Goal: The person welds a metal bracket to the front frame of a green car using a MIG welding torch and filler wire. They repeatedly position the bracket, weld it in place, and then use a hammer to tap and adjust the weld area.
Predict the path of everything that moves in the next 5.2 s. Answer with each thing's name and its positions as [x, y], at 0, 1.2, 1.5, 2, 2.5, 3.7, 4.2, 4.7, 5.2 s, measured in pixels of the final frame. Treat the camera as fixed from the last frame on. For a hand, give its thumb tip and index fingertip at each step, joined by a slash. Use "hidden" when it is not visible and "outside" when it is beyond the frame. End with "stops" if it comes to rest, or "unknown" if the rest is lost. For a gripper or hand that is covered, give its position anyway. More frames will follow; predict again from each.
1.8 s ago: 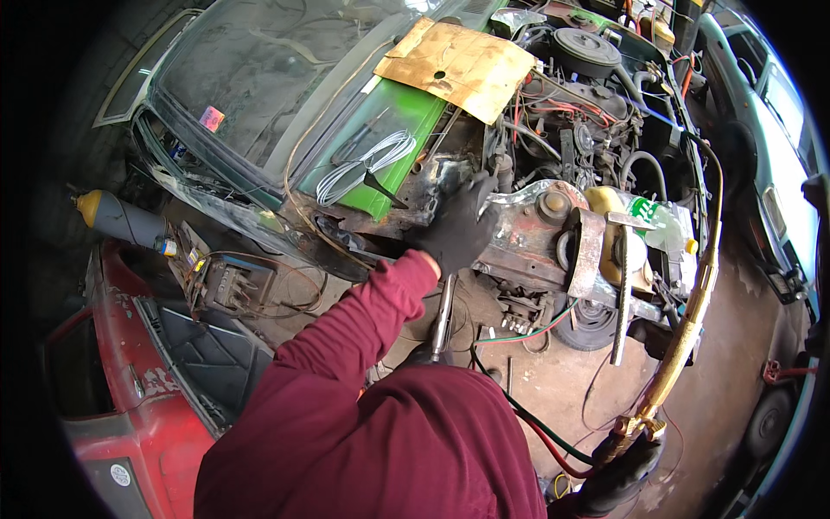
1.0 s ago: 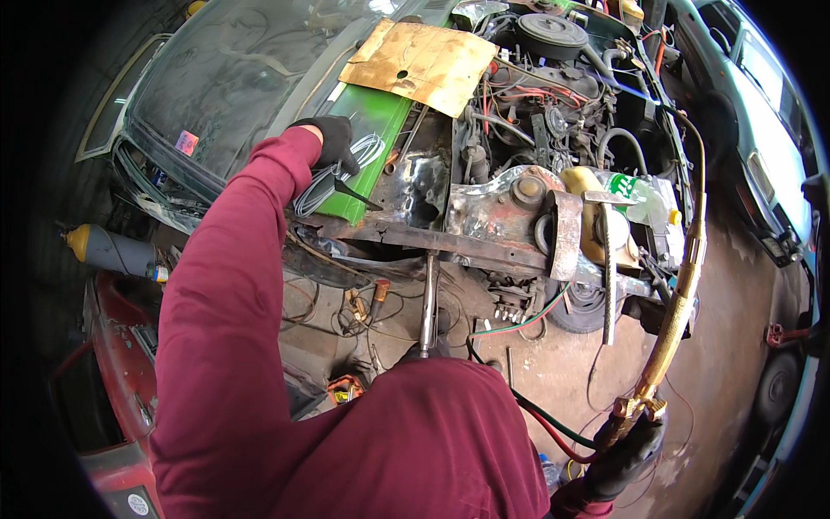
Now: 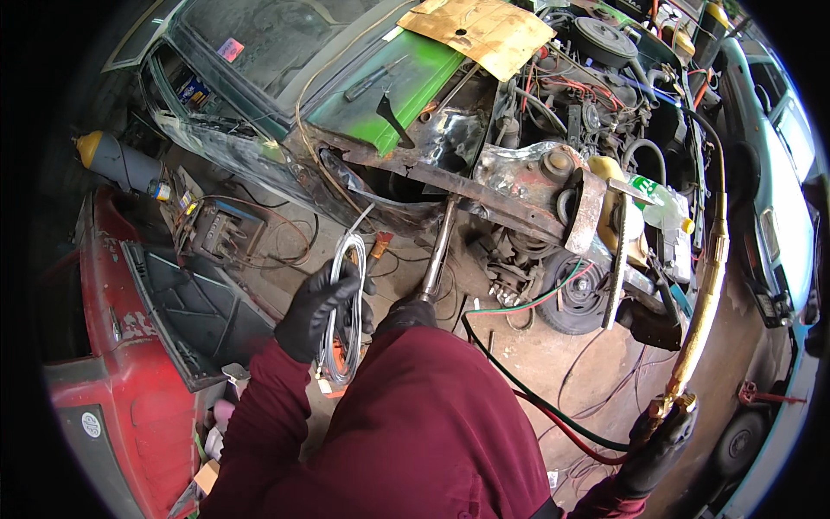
brass gas welding torch: [707, 298] [677, 152] [636, 138] [589, 152] [565, 160] [637, 143] [584, 162] [634, 203] [582, 282]
coil of silver filler wire: [344, 309] [415, 259] [419, 259] [421, 258] [425, 263] [425, 268] [421, 264] [395, 263] [365, 274]
left hand: [355, 277]/[360, 274] [405, 221]/[431, 245] [410, 223]/[438, 242] [412, 225]/[443, 239] [417, 232]/[444, 243] [417, 232]/[444, 249] [413, 231]/[439, 245] [379, 266]/[392, 257] [373, 292]/[385, 283]
right hand: [656, 411]/[691, 400] [797, 200]/[788, 204] [718, 95]/[727, 112] [652, 102]/[666, 102] [612, 118]/[627, 112] [749, 119]/[729, 89] [648, 123]/[661, 113] [703, 351]/[708, 287] [587, 425]/[619, 408]

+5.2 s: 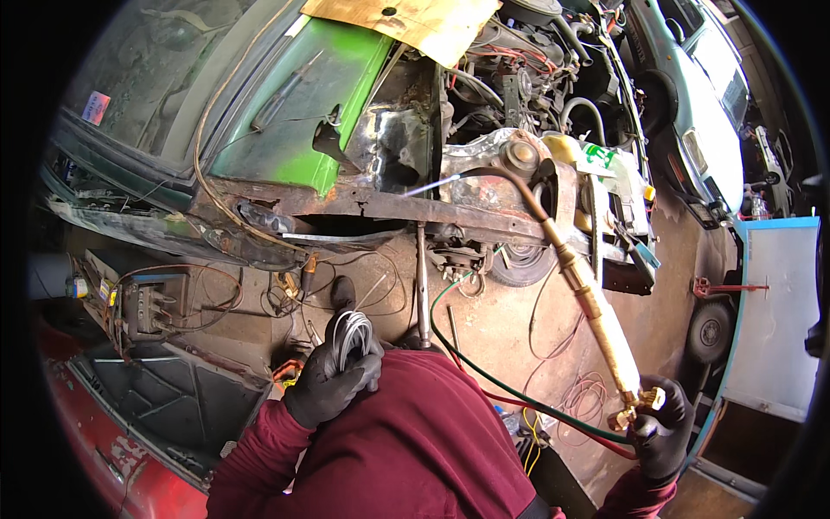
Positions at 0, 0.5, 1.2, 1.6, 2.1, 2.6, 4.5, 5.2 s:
brass gas welding torch: [584, 288] [375, 401] [301, 374] [298, 368] [297, 364] [291, 359] [282, 358] [289, 380]
coil of silver filler wire: [350, 340] [353, 416] [296, 394] [294, 388] [290, 384] [284, 377] [280, 376] [282, 401]
metal-handled hammer: [595, 227] [595, 227] [596, 222] [593, 214] [632, 202] [507, 225] [556, 212] [592, 214]
left hand: [375, 363]/[382, 347] [370, 410]/[367, 371] [283, 377]/[287, 368] [283, 369]/[284, 362] [280, 367]/[282, 360] [274, 361]/[281, 354] [274, 365]/[278, 351] [268, 389]/[271, 374]
right hand: [631, 417]/[640, 385] [478, 449]/[474, 401] [593, 257]/[611, 234] [587, 254]/[596, 235] [616, 239]/[614, 239] [513, 258]/[523, 227] [566, 265]/[572, 228] [582, 245]/[587, 226]

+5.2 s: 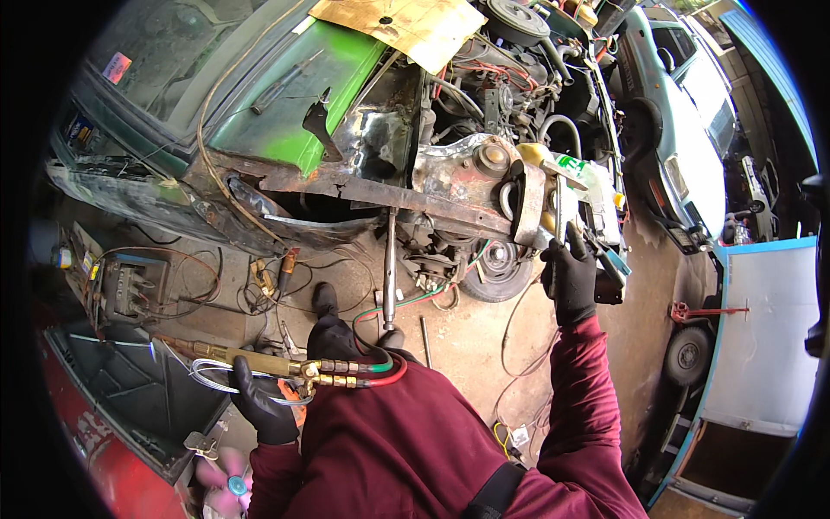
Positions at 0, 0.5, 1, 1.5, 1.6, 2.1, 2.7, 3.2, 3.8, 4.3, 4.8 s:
brass gas welding torch: [255, 361] [263, 368] [324, 366] [431, 340] [468, 327] [636, 224] [598, 155] [536, 151] [524, 153] stops
coil of silver filler wire: [246, 381] [259, 391] [304, 392] [395, 375] [379, 376] [339, 336] [361, 273] [368, 273] stops
metal-handled hammer: [562, 218] [546, 218] [542, 242] stops
left hand: [234, 367]/[239, 353] [246, 376]/[249, 361] [301, 376]/[312, 350] [406, 360]/[420, 345] [392, 366]/[410, 344] [338, 346]/[349, 323] [340, 254]/[376, 265] [349, 254]/[383, 266] stops
right hand: [551, 247]/[557, 231] [535, 252]/[563, 226] [456, 387]/[450, 321] [503, 417]/[493, 370] [540, 410]/[532, 369] [696, 346]/[683, 325] [722, 234]/[712, 216] [657, 163]/[654, 146] [629, 144]/[631, 129] [631, 155]/[635, 133] [625, 151]/[627, 129]

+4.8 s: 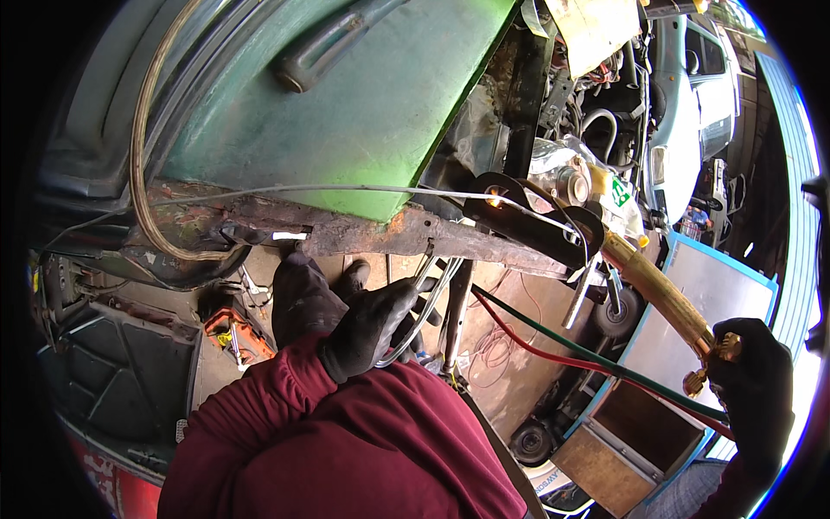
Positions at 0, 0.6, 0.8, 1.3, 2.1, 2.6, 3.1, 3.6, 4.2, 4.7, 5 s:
brass gas welding torch: [638, 266] [637, 269] [639, 270] [639, 269] [639, 269] [640, 270] [638, 270] [637, 273] [677, 246] [650, 244] [648, 244]
coil of silver filler wire: [423, 306] [425, 306] [425, 306] [429, 303] [429, 303] [428, 305] [429, 304] [424, 303] [406, 273] [421, 272] [425, 272]
left hand: [400, 281]/[431, 292] [408, 289]/[433, 307] [407, 300]/[428, 294] [411, 304]/[434, 289] [411, 295]/[435, 292] [410, 299]/[436, 290] [407, 293]/[433, 292] [402, 283]/[427, 294] [379, 252]/[412, 265] [407, 256]/[432, 260] [419, 265]/[434, 277]
right hand: [712, 365]/[722, 337] [713, 366]/[722, 339] [714, 367]/[723, 338] [717, 364]/[724, 338] [716, 367]/[724, 339] [716, 366]/[724, 339] [716, 367]/[723, 340] [713, 378]/[722, 347] [731, 378]/[746, 356] [725, 350]/[732, 325] [726, 347]/[732, 321]

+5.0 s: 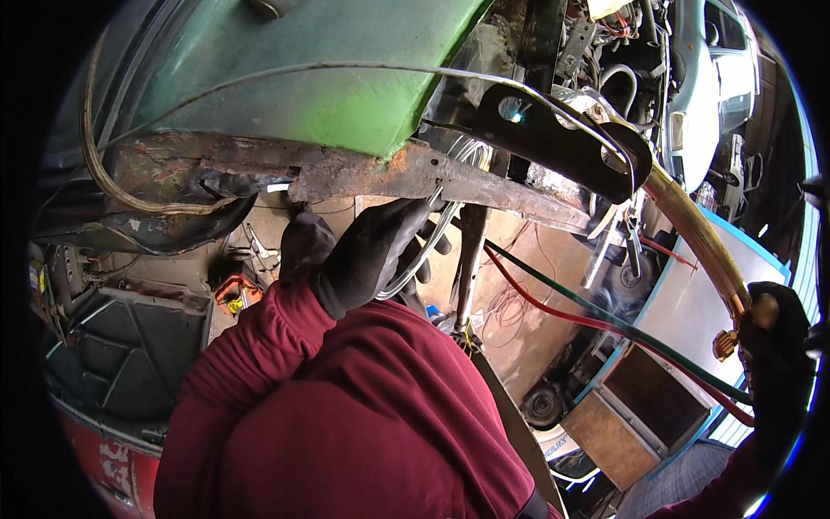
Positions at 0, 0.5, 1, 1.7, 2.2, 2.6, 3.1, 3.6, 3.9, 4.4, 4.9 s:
brass gas welding torch: [674, 202] [674, 203] [674, 205] [674, 206] [674, 206] [674, 206] [674, 206] [659, 222] [644, 240] [679, 244] [687, 198]
coil of silver filler wire: [434, 221] [436, 221] [438, 222] [438, 223] [438, 223] [440, 222] [439, 223] [428, 234] [386, 249] [397, 225] [433, 172]
left hand: [427, 212]/[445, 228] [428, 210]/[445, 221] [425, 202]/[448, 221] [428, 204]/[450, 217] [422, 198]/[447, 218] [426, 200]/[447, 219] [427, 198]/[448, 225] [414, 209]/[437, 221] [370, 225]/[399, 232] [383, 189]/[413, 215] [390, 228]/[402, 208]
right hand: [751, 325]/[758, 297] [749, 328]/[757, 297] [747, 328]/[755, 298] [747, 329]/[755, 297] [748, 327]/[757, 292] [750, 326]/[758, 296] [750, 325]/[759, 293] [727, 352]/[741, 315] [701, 392]/[718, 355] [710, 408]/[724, 376] [742, 369]/[753, 334]

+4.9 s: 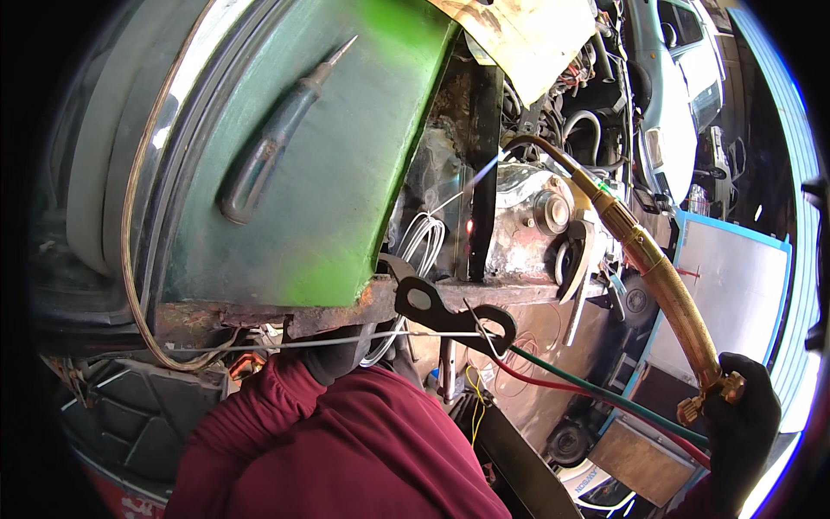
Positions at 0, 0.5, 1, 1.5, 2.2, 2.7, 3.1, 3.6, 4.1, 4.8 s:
brass gas welding torch: [645, 253] [621, 231] [609, 232] stops
coil of silver filler wire: [409, 272] [427, 255] [435, 257] [437, 257] [443, 262] [444, 260] [447, 262] [446, 261] [448, 261] [440, 258]
left hand: [378, 325]/[385, 308] [383, 308]/[406, 306] [388, 315]/[408, 313] [366, 307]/[395, 310] [370, 314]/[389, 305] [361, 309]/[385, 300] [383, 324]/[397, 320] stops
right hand: [717, 400]/[727, 365] [731, 367]/[739, 328] [730, 354]/[739, 316] [727, 354]/[737, 314] [723, 354]/[735, 315] [724, 358]/[735, 317] [729, 353]/[736, 311] [729, 355]/[736, 313] [729, 353]/[736, 312] [723, 363]/[735, 319]

